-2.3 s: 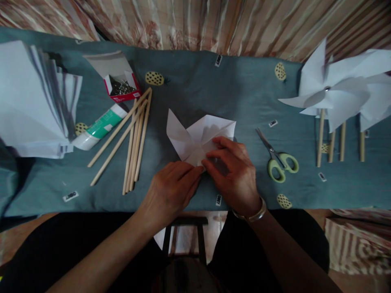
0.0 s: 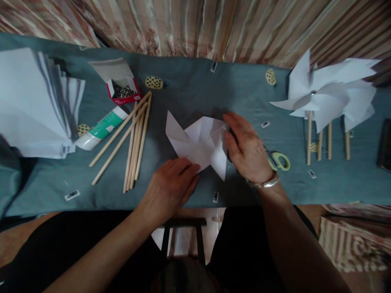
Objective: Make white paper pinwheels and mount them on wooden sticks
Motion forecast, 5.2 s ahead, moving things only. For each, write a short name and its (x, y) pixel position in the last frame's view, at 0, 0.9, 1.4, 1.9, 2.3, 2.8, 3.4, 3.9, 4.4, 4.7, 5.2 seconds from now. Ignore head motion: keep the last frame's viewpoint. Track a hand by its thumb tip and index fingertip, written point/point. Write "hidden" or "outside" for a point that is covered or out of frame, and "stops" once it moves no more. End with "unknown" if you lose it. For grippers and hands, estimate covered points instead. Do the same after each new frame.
left hand: (197, 175)/(200, 171) (199, 177)/(197, 169) (200, 177)/(197, 175) (199, 175)/(197, 177) (197, 177)/(196, 179) (200, 176)/(198, 178) (203, 177)/(201, 180) (204, 177)/(201, 180) (202, 177)/(202, 177) (201, 177)/(207, 164) (199, 176)/(203, 168)
right hand: (228, 134)/(221, 116) (234, 157)/(228, 152) (236, 156)/(226, 151) (238, 157)/(225, 152) (221, 168)/(214, 164) (214, 170)/(209, 165) (208, 174)/(205, 176) (211, 170)/(208, 173) (218, 164)/(215, 165) (211, 154)/(208, 156) (205, 151)/(199, 152)

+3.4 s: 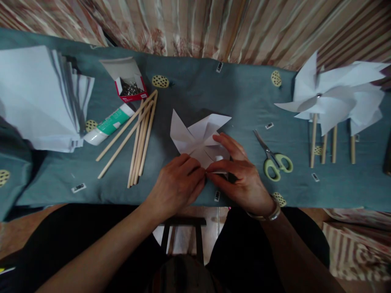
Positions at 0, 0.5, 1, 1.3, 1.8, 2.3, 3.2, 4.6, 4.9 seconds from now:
left hand: (206, 176)/(203, 178) (207, 175)/(204, 178) (205, 175)/(204, 175) (204, 175)/(210, 163) (201, 174)/(206, 167) (200, 173)/(204, 167) (200, 172)/(205, 166) (192, 165)/(194, 162) (173, 155)/(179, 150)
right hand: (211, 172)/(207, 175) (214, 169)/(210, 172) (221, 163)/(218, 164) (214, 153)/(211, 155) (209, 150)/(202, 150) (204, 149)/(200, 150) (204, 149)/(200, 152) (209, 159)/(194, 149) (207, 163)/(194, 148)

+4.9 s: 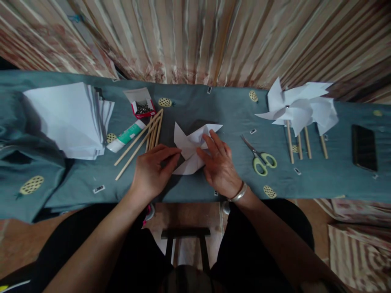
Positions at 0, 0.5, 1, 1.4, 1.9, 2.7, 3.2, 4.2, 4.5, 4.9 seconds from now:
white paper pinwheel: (196, 149) (194, 149) (195, 150) (196, 148) (195, 150) (194, 154) (197, 155) (209, 155) stops
left hand: (179, 155)/(183, 153) (181, 159)/(187, 156) (180, 147)/(185, 145) (172, 156)/(169, 142) (166, 147)/(180, 151) (190, 158)/(190, 151) (200, 165)/(195, 151) (214, 169)/(209, 158) (213, 165)/(208, 155) (213, 164)/(209, 152)
right hand: (206, 163)/(194, 152) (203, 162)/(192, 153) (207, 166)/(194, 152) (206, 164)/(195, 151) (204, 164)/(194, 153) (202, 182)/(194, 158) (208, 178)/(197, 157) (224, 166)/(212, 158) (221, 171)/(208, 161) (219, 174)/(208, 162)

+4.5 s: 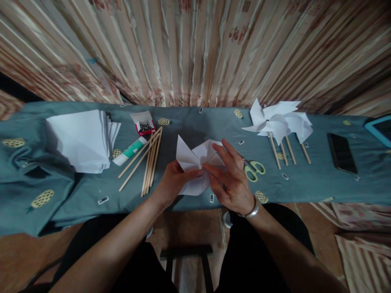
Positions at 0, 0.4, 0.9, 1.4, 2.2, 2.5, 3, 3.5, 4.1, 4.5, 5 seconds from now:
white paper pinwheel: (201, 165) (200, 165) (197, 164) (178, 165) (25, 139) (24, 139) (29, 140) (52, 137) (166, 141) (178, 141) (181, 145)
small metal thumbtack: hidden hidden hidden hidden hidden hidden hidden (174, 136) (211, 154) hidden hidden
left hand: (205, 172)/(202, 165) (205, 171)/(202, 161) (201, 168)/(197, 159) (182, 168)/(179, 156) (39, 139)/(25, 129) (37, 140)/(26, 132) (37, 140)/(22, 128) (69, 142)/(60, 134) (175, 145)/(170, 143) (185, 144)/(179, 139) (189, 148)/(183, 140)
right hand: (213, 177)/(202, 169) (211, 180)/(201, 170) (242, 155)/(231, 144) (224, 153)/(218, 149) (144, 129)/(145, 128) (144, 129)/(146, 128) (144, 124)/(142, 129) (170, 131)/(174, 136) (211, 154)/(211, 153) (214, 160)/(209, 160) (219, 162)/(214, 162)

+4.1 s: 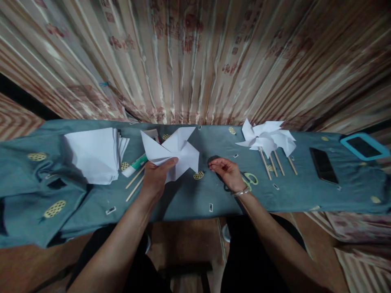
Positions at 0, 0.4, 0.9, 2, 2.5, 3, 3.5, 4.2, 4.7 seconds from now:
white paper pinwheel: (173, 155) (183, 156) (185, 159) (196, 166) stops
small metal thumbtack: (210, 166) hidden hidden (199, 172) stops
left hand: (181, 159)/(176, 157) (189, 158)/(183, 153) (193, 162)/(187, 154) (200, 170)/(197, 163) (200, 172)/(196, 167) stops
right hand: (210, 166)/(210, 165) (213, 172)/(208, 172) (217, 173)/(213, 173) (203, 173)/(201, 174) stops

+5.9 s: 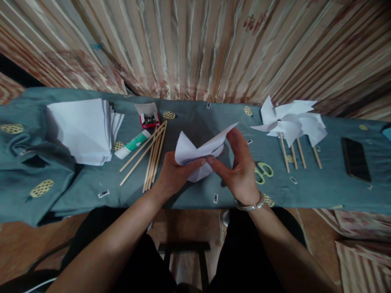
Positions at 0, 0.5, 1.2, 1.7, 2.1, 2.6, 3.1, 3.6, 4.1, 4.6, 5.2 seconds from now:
white paper pinwheel: (203, 155) (204, 156) (203, 155) (202, 156) (201, 159) (201, 156) (199, 159) (198, 162) (197, 162) (197, 163) (197, 165)
left hand: (205, 160)/(200, 159) (207, 162)/(201, 160) (206, 162)/(203, 158) (203, 160)/(201, 157) (204, 160)/(201, 157) (203, 161)/(201, 156) (203, 161)/(203, 158) (203, 162)/(203, 157) (203, 162)/(201, 156) (200, 162)/(201, 158) (197, 166)/(202, 160)

